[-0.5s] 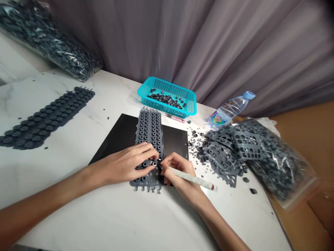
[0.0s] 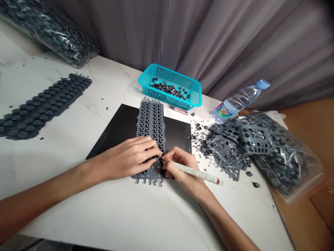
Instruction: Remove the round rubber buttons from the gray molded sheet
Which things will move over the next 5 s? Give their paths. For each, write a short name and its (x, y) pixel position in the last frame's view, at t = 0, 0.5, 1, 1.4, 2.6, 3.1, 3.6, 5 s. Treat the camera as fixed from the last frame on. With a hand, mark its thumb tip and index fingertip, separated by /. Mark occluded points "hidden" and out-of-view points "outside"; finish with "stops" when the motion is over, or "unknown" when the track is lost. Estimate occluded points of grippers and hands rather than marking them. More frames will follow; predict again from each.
white craft knife: (193, 172) (193, 173) (198, 168) (193, 166) (192, 177) (199, 164) stops
round rubber button: (161, 155) (161, 155) (161, 155) (159, 158) (158, 146) (159, 144) (160, 148) hidden
left hand: (156, 159)/(158, 159) (157, 160)/(158, 158) (158, 159)/(161, 157) (156, 160)/(162, 158) (155, 144)/(157, 146) (158, 140)/(161, 139) (160, 141)/(164, 147) (172, 138)/(174, 135)
right hand: (164, 161)/(166, 164) (165, 163)/(165, 165) (171, 154)/(171, 159) (166, 161)/(166, 169) (165, 160)/(166, 165) (173, 151)/(172, 154) (172, 151)/(171, 151) (175, 154)/(173, 153)

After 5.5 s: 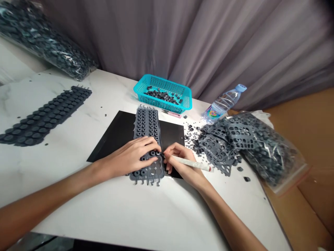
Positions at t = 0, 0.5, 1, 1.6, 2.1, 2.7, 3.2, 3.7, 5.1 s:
white craft knife: (189, 162) (189, 164) (191, 165) (194, 160) (192, 159) (190, 163) (186, 169) stops
round rubber button: (158, 153) (158, 153) (148, 120) (158, 148) (159, 146) (167, 94) hidden hidden hidden
left hand: (157, 157)/(162, 153) (158, 155)/(160, 153) (149, 122)/(150, 122) (159, 144)/(164, 146) (156, 142)/(161, 146) (162, 99)/(167, 98) (152, 157)/(155, 157) stops
right hand: (166, 155)/(167, 155) (166, 157)/(168, 157) (168, 152)/(169, 155) (173, 144)/(174, 148) (172, 144)/(173, 149) (173, 148)/(173, 151) (162, 160)/(161, 160) stops

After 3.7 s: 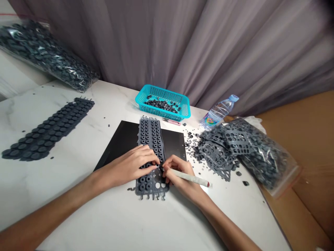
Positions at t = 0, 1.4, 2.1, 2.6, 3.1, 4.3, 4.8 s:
white craft knife: (187, 177) (189, 175) (187, 183) (198, 168) (195, 169) (193, 166) (193, 170)
round rubber button: (158, 165) (159, 165) (161, 167) (153, 145) (160, 158) hidden hidden
left hand: (157, 168)/(160, 167) (158, 168)/(159, 167) (158, 164)/(159, 167) (151, 144)/(155, 141) (157, 153)/(164, 155) (166, 157)/(166, 152) (162, 168)/(164, 163)
right hand: (166, 169)/(166, 171) (166, 169)/(166, 170) (166, 172)/(166, 175) (176, 156)/(176, 158) (174, 156)/(175, 160) (173, 159)/(174, 161) (171, 164)/(172, 165)

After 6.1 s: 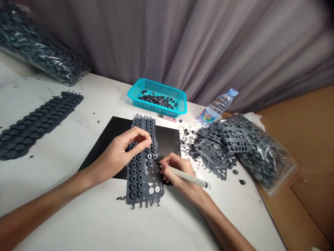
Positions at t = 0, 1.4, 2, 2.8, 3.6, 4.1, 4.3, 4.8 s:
white craft knife: (186, 176) (188, 165) (186, 166) (182, 175) (182, 177) (185, 174) stops
round rubber button: (150, 142) (153, 147) (161, 98) hidden hidden hidden hidden hidden
left hand: (150, 144)/(150, 144) (150, 147)/(158, 144) (156, 107)/(163, 101) (149, 168)/(153, 163) stops
right hand: (163, 164)/(163, 167) (169, 152)/(167, 152) (171, 153)/(169, 151) (158, 165)/(158, 168) (159, 169)/(158, 171) (160, 164)/(159, 167) stops

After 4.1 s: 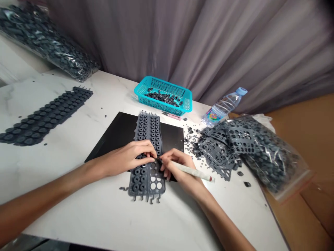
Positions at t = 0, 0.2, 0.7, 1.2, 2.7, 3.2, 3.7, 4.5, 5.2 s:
round rubber button: (156, 160) (155, 160) (154, 159) (154, 159) (157, 151) (159, 152) (164, 123) hidden hidden
left hand: (155, 159)/(156, 161) (154, 160)/(157, 160) (153, 160)/(157, 160) (153, 160)/(157, 160) (156, 147)/(163, 148) (156, 148)/(163, 150) (164, 120)/(167, 120) (159, 157)/(161, 154) (158, 156)/(161, 153)
right hand: (163, 159)/(163, 162) (163, 161)/(161, 162) (161, 160)/(163, 162) (162, 161)/(162, 164) (174, 149)/(174, 153) (174, 149)/(174, 153) (175, 150)/(173, 153) (169, 160)/(168, 158) (169, 159)/(168, 159)

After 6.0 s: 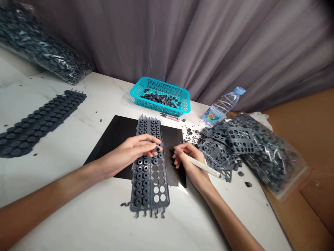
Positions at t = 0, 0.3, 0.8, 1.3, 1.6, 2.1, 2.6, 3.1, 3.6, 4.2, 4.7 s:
white craft knife: (198, 164) (195, 164) (195, 167) (194, 164) (192, 164) (189, 172) (188, 171) (187, 171) (188, 174) (200, 174) (198, 167)
round rubber button: (157, 149) (160, 155) (163, 156) (164, 88) hidden hidden hidden hidden hidden hidden hidden
round rubber button: (155, 162) (155, 162) (155, 162) (155, 162) (155, 162) (155, 162) (156, 163) (156, 163) (157, 164) (154, 152) (156, 161)
left hand: (157, 145)/(161, 144) (160, 151)/(166, 153) (160, 154)/(165, 154) (164, 91)/(168, 88) (157, 128)/(162, 127) (153, 164)/(157, 161) (154, 164)/(157, 161) (154, 164)/(157, 162) (155, 164)/(156, 161) (153, 150)/(154, 150) (155, 155)/(158, 155)
right hand: (176, 147)/(176, 152) (175, 148)/(175, 152) (174, 149)/(174, 153) (176, 146)/(174, 153) (172, 151)/(169, 154) (165, 164)/(164, 166) (164, 165)/(162, 167) (164, 165)/(162, 167) (164, 165)/(162, 167) (171, 158)/(170, 159) (175, 148)/(175, 152)

